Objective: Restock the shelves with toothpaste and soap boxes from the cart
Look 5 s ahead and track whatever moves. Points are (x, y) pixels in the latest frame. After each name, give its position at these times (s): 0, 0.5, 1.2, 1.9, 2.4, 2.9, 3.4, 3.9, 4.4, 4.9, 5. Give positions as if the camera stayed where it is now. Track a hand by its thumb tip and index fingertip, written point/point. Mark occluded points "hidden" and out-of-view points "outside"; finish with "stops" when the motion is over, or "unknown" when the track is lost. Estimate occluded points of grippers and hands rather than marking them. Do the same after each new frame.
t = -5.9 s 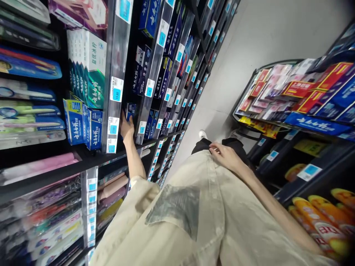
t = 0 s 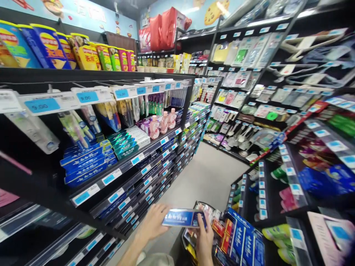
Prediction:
blue toothpaste box: (183, 218) (189, 218) (190, 218) (172, 212) (171, 212) (177, 208) (152, 215) (162, 207) (162, 210) (168, 226) (172, 233)
left hand: (168, 228)/(173, 207) (166, 211)/(166, 202) (168, 204)/(166, 198) (151, 210)/(147, 199) (146, 207)/(147, 186) (158, 201)/(155, 185) (120, 211)/(130, 192) (135, 192)/(148, 181) (138, 195)/(148, 185) (154, 228)/(152, 214) (158, 236)/(156, 221)
right hand: (198, 215)/(199, 210) (213, 223)/(208, 220) (212, 225)/(208, 225) (193, 215)/(197, 207) (189, 230)/(200, 219) (192, 227)/(202, 215) (168, 229)/(176, 212) (169, 231)/(175, 214) (172, 227)/(176, 212) (178, 234)/(188, 213) (182, 234)/(188, 219)

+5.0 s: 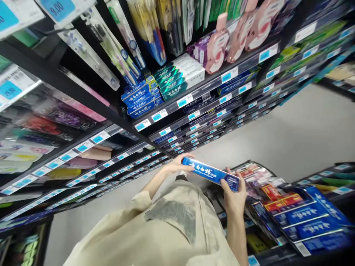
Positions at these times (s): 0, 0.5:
blue toothpaste box: (210, 173) (210, 190)
left hand: (195, 170)/(195, 159) (193, 194)/(196, 180)
right hand: (221, 178)/(233, 170) (217, 191)/(222, 188)

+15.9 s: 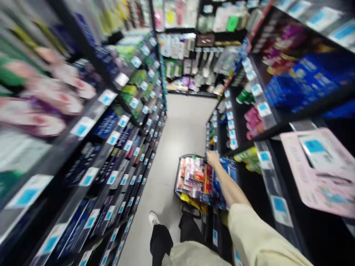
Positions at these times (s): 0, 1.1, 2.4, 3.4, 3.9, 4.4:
blue toothpaste box: (221, 160) outside outside outside outside outside
right hand: (194, 147)/(196, 141) outside outside/(136, 264) outside/(146, 250) (145, 265)/(153, 250) outside/(151, 246)

